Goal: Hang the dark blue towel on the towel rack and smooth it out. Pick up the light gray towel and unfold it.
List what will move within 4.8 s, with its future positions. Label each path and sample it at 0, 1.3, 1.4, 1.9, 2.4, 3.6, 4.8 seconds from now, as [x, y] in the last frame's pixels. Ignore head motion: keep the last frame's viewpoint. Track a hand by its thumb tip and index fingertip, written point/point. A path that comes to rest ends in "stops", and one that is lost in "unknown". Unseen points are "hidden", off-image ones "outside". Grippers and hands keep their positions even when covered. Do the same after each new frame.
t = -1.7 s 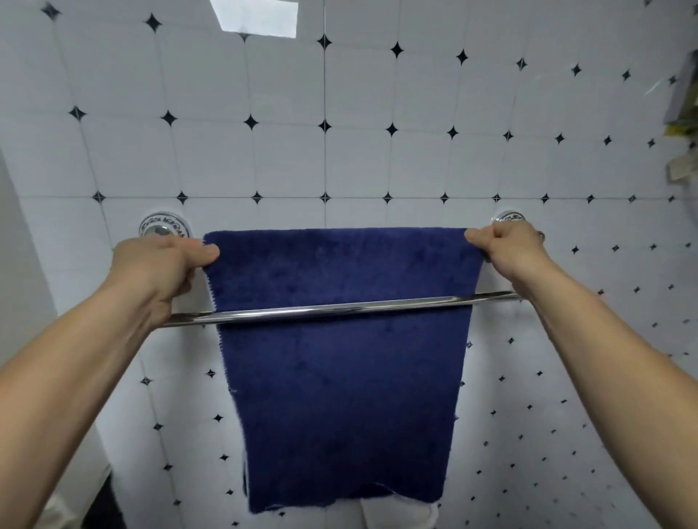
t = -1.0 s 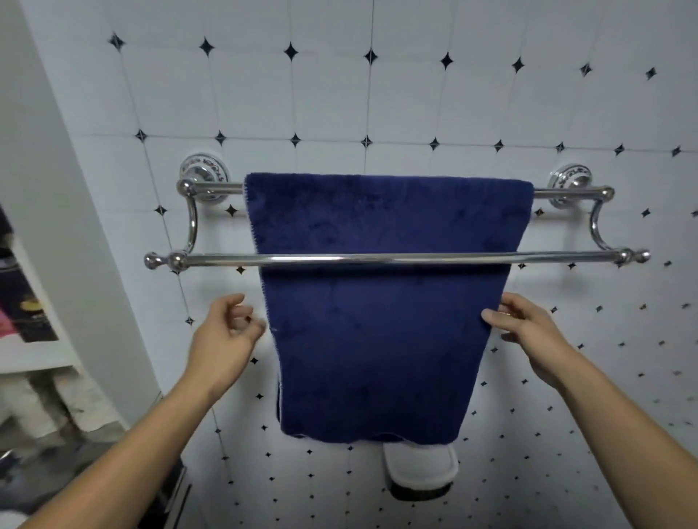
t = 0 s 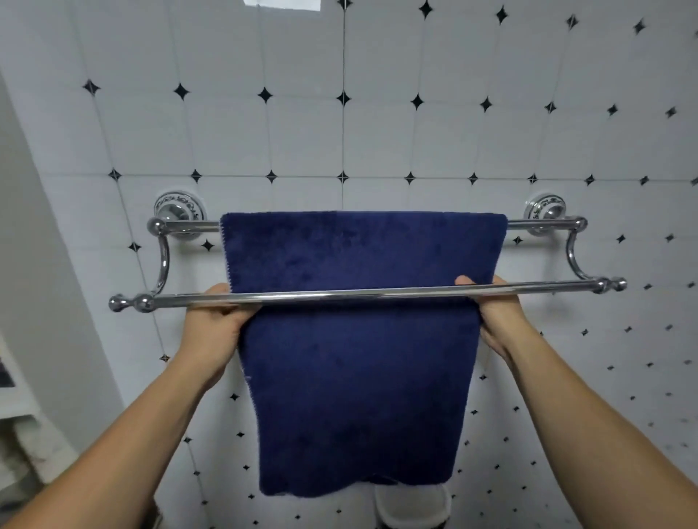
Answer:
dark blue towel: [360, 349] [358, 346] [359, 345] [357, 333] [362, 331] [351, 330] [351, 330]
left hand: [263, 293]/[260, 287] [275, 444]/[277, 432] [274, 442]/[279, 433] [276, 432]/[270, 422] [267, 434]/[258, 439] outside outside
right hand: [450, 283]/[450, 270] [419, 439]/[416, 437] [437, 425]/[431, 415] [463, 428]/[460, 426] [426, 417]/[443, 427] outside outside

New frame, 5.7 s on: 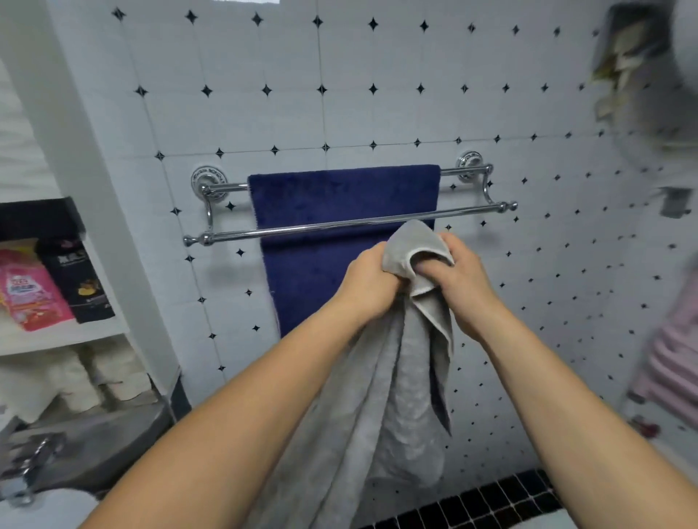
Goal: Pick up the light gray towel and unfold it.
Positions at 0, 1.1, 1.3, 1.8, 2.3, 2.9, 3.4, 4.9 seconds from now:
light gray towel: [365, 409] [374, 393] [358, 403] [342, 405] [332, 379] [338, 416] [336, 415] [331, 378]
left hand: [402, 270]/[413, 258] [271, 279]/[275, 283] [297, 278]/[294, 291] [334, 293]/[332, 296] [292, 278]/[299, 272] [303, 294]/[301, 280] [327, 298]/[324, 287] [293, 262]/[301, 248]
right hand: [411, 263]/[412, 245] [449, 272]/[453, 290] [415, 277]/[421, 290] [348, 309]/[348, 300] [411, 341]/[418, 335] [338, 297]/[348, 295] [324, 293]/[334, 294] [359, 336]/[359, 322]

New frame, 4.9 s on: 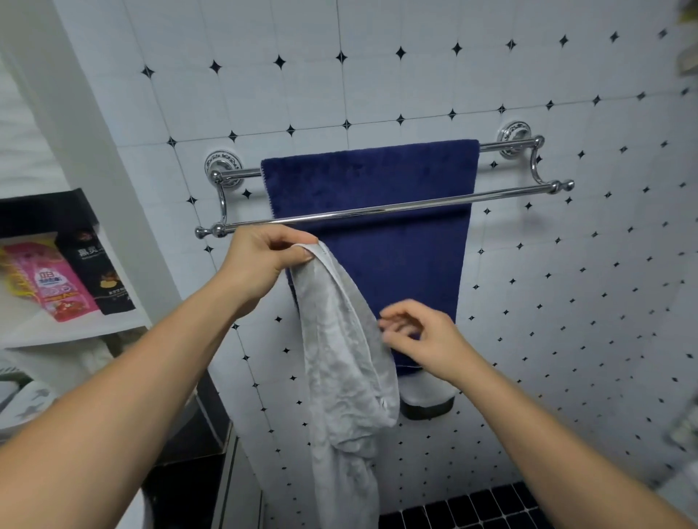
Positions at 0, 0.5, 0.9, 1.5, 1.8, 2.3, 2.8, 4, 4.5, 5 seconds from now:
light gray towel: [347, 393] [333, 408] [345, 414] [364, 409] [357, 422] [300, 460] [312, 473] [322, 496] [306, 489] [322, 461]
left hand: [308, 256]/[316, 241] [291, 267]/[296, 249] [256, 303]/[258, 291] [263, 321]/[261, 310] [248, 334]/[251, 328] [229, 336]/[232, 328] [238, 329]/[240, 322] [260, 400]/[261, 397] [233, 377]/[236, 377] [226, 379]/[224, 373]
right hand: [382, 338]/[382, 322] [375, 419]/[391, 418] [448, 349]/[461, 351] [462, 282]/[473, 280] [462, 314]/[452, 314] [414, 428]/[446, 415] [396, 364]/[433, 370] [426, 361]/[460, 369] [446, 383]/[487, 379] [433, 349]/[470, 352]

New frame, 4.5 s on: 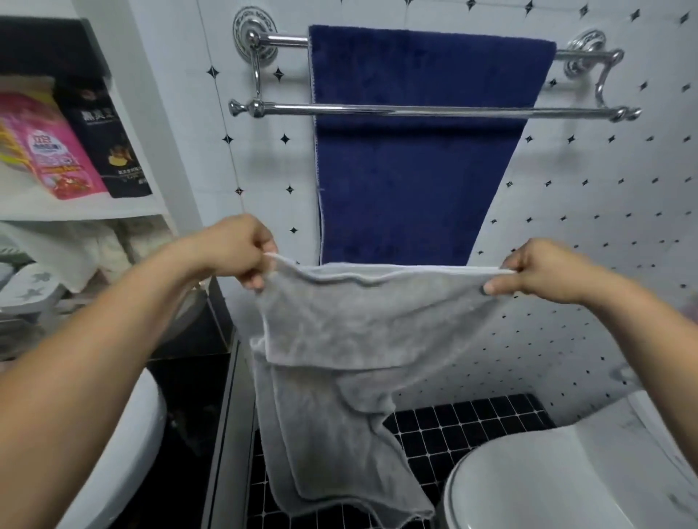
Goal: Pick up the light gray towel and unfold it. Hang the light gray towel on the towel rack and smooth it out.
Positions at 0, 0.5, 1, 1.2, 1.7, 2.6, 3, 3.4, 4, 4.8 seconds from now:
light gray towel: [344, 376] [364, 353] [326, 375] [338, 349] [370, 331] [408, 300] [429, 239] [444, 206] [442, 201] [433, 223]
left hand: [269, 272]/[274, 272] [267, 271]/[266, 265] [258, 231]/[265, 233] [259, 231]/[266, 232] [260, 207]/[262, 213] [303, 211]/[308, 211] [324, 145]/[316, 140] [337, 126]/[338, 90] [352, 104]/[332, 92] [349, 112]/[319, 119]
right hand: [484, 297]/[526, 296] [479, 264]/[517, 269] [453, 393]/[479, 358] [457, 295]/[486, 295] [490, 243]/[505, 229] [525, 197]/[519, 198] [522, 141]/[518, 138] [559, 109]/[555, 87] [533, 102]/[558, 103] [541, 112]/[535, 135]

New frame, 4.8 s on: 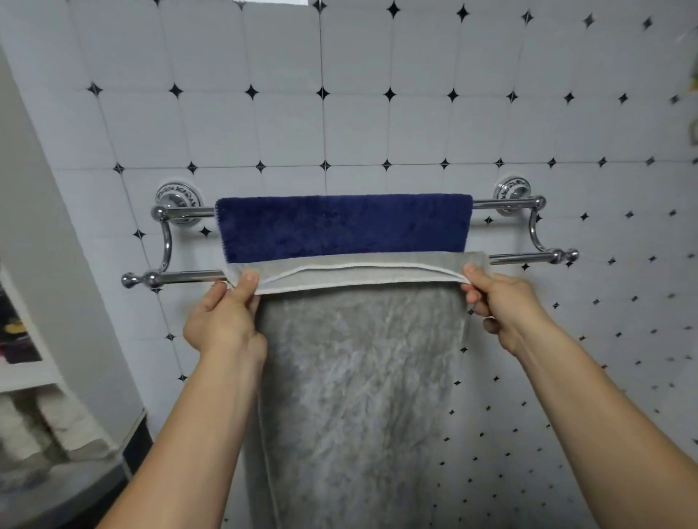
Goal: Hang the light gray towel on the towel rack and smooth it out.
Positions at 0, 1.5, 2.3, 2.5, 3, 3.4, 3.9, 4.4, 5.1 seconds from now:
light gray towel: [354, 393] [333, 372] [340, 382] [335, 389] [326, 372] [335, 378] [341, 374] [343, 377] [340, 368]
left hand: [255, 274]/[229, 279] [238, 371]/[245, 355] [235, 393]/[233, 381] [229, 339]/[224, 330] [191, 240]/[175, 260] [201, 296]/[175, 291] [207, 280]/[200, 301] [236, 302]/[232, 298] [217, 297]/[216, 298]
right hand: [465, 262]/[464, 284] [449, 319]/[450, 316] [453, 375]/[453, 380] [449, 352]/[451, 339] [464, 307]/[466, 316] [454, 282]/[460, 294] [467, 244]/[473, 257] [458, 249]/[469, 247] [461, 292]/[480, 285]

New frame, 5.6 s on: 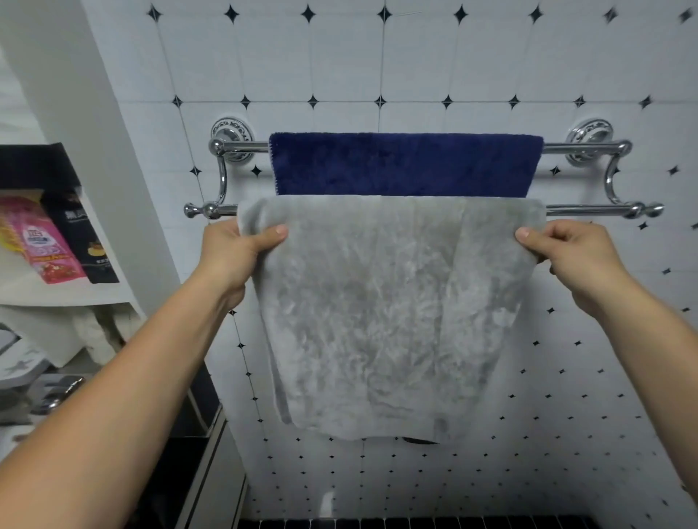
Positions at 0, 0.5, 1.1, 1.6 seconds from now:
left hand: [286, 229]/[277, 220] [279, 233]/[271, 231] [277, 234]/[270, 226] [287, 234]/[283, 235]
right hand: [518, 229]/[528, 248] [522, 226]/[527, 236] [516, 237]/[522, 235] [535, 234]/[542, 241]

